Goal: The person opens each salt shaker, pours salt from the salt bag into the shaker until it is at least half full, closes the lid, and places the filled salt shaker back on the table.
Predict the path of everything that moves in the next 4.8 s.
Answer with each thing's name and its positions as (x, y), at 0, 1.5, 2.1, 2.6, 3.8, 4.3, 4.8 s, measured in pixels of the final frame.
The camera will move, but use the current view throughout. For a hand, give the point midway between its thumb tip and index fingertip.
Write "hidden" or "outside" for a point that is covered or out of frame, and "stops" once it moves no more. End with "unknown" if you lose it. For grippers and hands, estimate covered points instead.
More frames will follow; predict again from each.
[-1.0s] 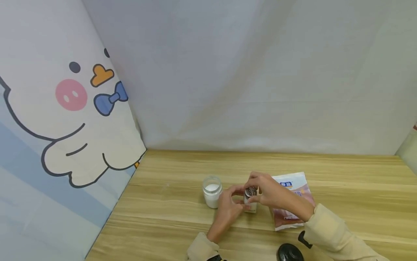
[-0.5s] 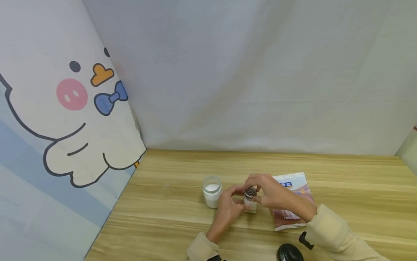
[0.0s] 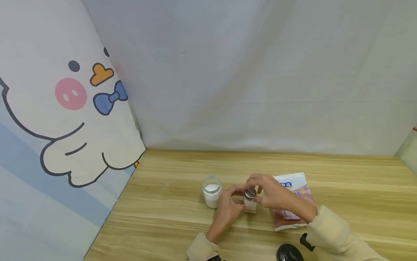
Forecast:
left hand: (244, 194) (244, 194) (243, 194) (243, 196) (243, 197) (240, 197) (232, 190)
right hand: (243, 190) (241, 192) (241, 191) (242, 192) (241, 193) (248, 197) (259, 206)

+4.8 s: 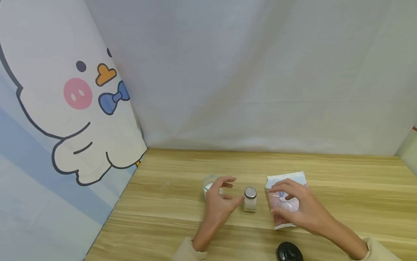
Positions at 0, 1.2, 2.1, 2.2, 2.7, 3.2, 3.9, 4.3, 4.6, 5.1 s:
round black jar lid: (289, 253) (289, 253) (289, 253) (288, 248) (286, 246) (284, 235) (271, 209) (260, 196) (253, 186) (237, 174)
left hand: (237, 185) (213, 178) (211, 183) stops
right hand: (263, 197) (285, 227) (279, 239) (278, 240) (276, 240) (275, 229) (262, 205) (253, 193) (247, 184) (231, 173)

